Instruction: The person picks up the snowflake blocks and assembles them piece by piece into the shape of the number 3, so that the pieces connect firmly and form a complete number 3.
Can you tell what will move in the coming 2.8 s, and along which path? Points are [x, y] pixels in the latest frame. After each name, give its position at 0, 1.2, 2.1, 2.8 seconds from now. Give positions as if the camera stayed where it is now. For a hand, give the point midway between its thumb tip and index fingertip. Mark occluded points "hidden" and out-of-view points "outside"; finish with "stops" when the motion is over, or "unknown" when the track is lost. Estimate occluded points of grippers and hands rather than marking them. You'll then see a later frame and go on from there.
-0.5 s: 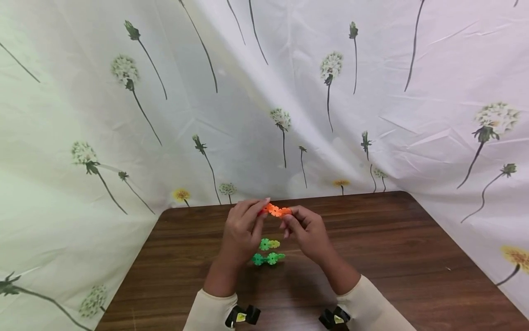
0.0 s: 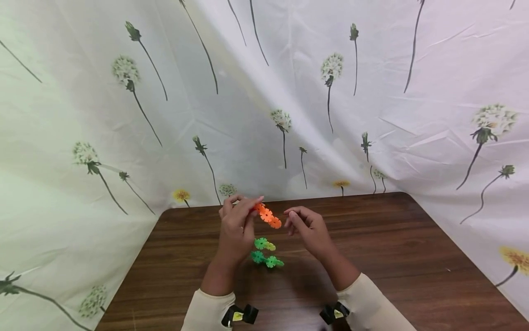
multicolored snowflake block assembly: [261, 241] [263, 239] [264, 239] [276, 233]
right hand: [276, 214] [255, 222] [253, 233] [268, 223]

